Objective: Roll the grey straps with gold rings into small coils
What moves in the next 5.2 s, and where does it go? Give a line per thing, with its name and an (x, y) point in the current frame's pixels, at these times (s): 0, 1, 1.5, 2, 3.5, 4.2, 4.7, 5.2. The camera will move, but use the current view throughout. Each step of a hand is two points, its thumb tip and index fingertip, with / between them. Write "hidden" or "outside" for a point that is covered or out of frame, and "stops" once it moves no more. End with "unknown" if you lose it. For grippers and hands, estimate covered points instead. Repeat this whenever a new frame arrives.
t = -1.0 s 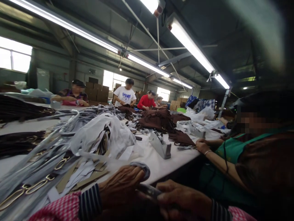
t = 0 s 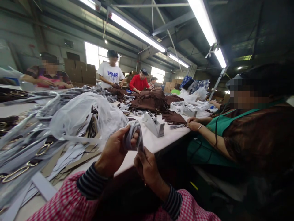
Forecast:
grey strap with gold rings: (134, 136) (141, 141) (146, 142) (141, 144) hidden hidden hidden (131, 136)
beige and white paper strip: hidden hidden hidden hidden (77, 160) (92, 140) (76, 161) (144, 124)
left hand: (134, 127)/(139, 131) (138, 151)/(143, 149) (142, 149)/(146, 151) (138, 152)/(136, 152) unknown
right hand: (139, 148)/(136, 155) (143, 152)/(143, 153) (144, 150)/(145, 143) (145, 151)/(140, 146) (85, 156)/(88, 158) (91, 137)/(92, 138) (75, 168)/(85, 163) (132, 131)/(135, 133)

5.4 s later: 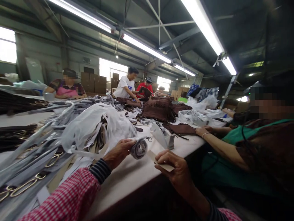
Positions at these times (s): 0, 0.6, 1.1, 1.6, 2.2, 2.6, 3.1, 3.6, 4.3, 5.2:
grey strap with gold rings: (139, 149) (142, 155) (144, 151) (146, 158) (145, 159) (147, 162) (144, 157) (145, 158) (139, 153) (147, 157)
beige and white paper strip: (160, 161) (153, 168) (144, 155) (150, 167) hidden hidden hidden (147, 159) (140, 152) (149, 164)
left hand: (139, 140)/(140, 149) (141, 147)/(142, 153) (146, 148)/(142, 155) (150, 168)/(150, 171) (148, 161)/(151, 162) (152, 161)/(148, 163) (151, 168)/(151, 168) (149, 168)/(146, 168) (142, 153)/(140, 157) (147, 168)/(148, 168)
right hand: (155, 164)/(159, 165) (154, 168)/(151, 172) (149, 158)/(146, 160) (156, 171)/(152, 175) (150, 168)/(151, 166) (149, 170)/(150, 166) (150, 165)/(149, 167) (150, 165)/(150, 165) (148, 157)/(141, 148) (171, 132)/(173, 135)

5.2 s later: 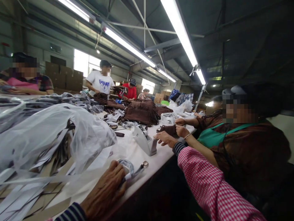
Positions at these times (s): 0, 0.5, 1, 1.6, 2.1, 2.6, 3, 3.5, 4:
grey strap with gold rings: (126, 169) (124, 167) (117, 159) (116, 162) (121, 161) (118, 168) (124, 180) (111, 132) (97, 82)
beige and white paper strip: (128, 176) (126, 171) (119, 160) (119, 163) (120, 163) (124, 172) (126, 179) hidden hidden
left hand: (126, 182)/(127, 182) (125, 173)/(124, 177) (119, 161)/(117, 167) (120, 166)/(119, 171) (120, 161)/(117, 171) (123, 169)/(121, 174) (119, 180)/(115, 171) unknown
right hand: (154, 137)/(155, 139) (155, 136)/(156, 138) (156, 146)/(160, 149) (120, 161)/(125, 166) (122, 159)/(128, 170) (125, 170)/(120, 168) (128, 188)/(126, 183) (116, 138)/(121, 133) (101, 98)/(105, 97)

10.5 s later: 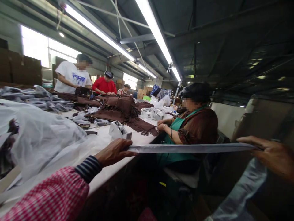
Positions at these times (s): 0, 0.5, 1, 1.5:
grey strap with gold rings: (191, 148) (150, 167) (120, 187) (122, 168)
left hand: (137, 152)/(128, 152) (108, 148)/(101, 158) (102, 179)/(85, 184) (115, 162)/(98, 169)
right hand: (241, 146)/(236, 141) (190, 215)/(176, 197) (131, 186)/(133, 196) (114, 158)/(118, 166)

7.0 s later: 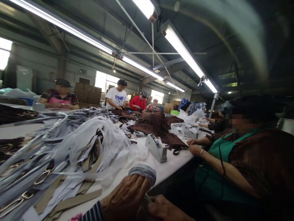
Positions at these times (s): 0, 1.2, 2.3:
grey strap with gold rings: (143, 174) (130, 163) (127, 164)
left hand: (141, 199)/(150, 184) (128, 145)/(132, 165) (130, 153)/(133, 159)
right hand: (149, 203)/outside (141, 160)/(138, 168) (137, 162)/(136, 162)

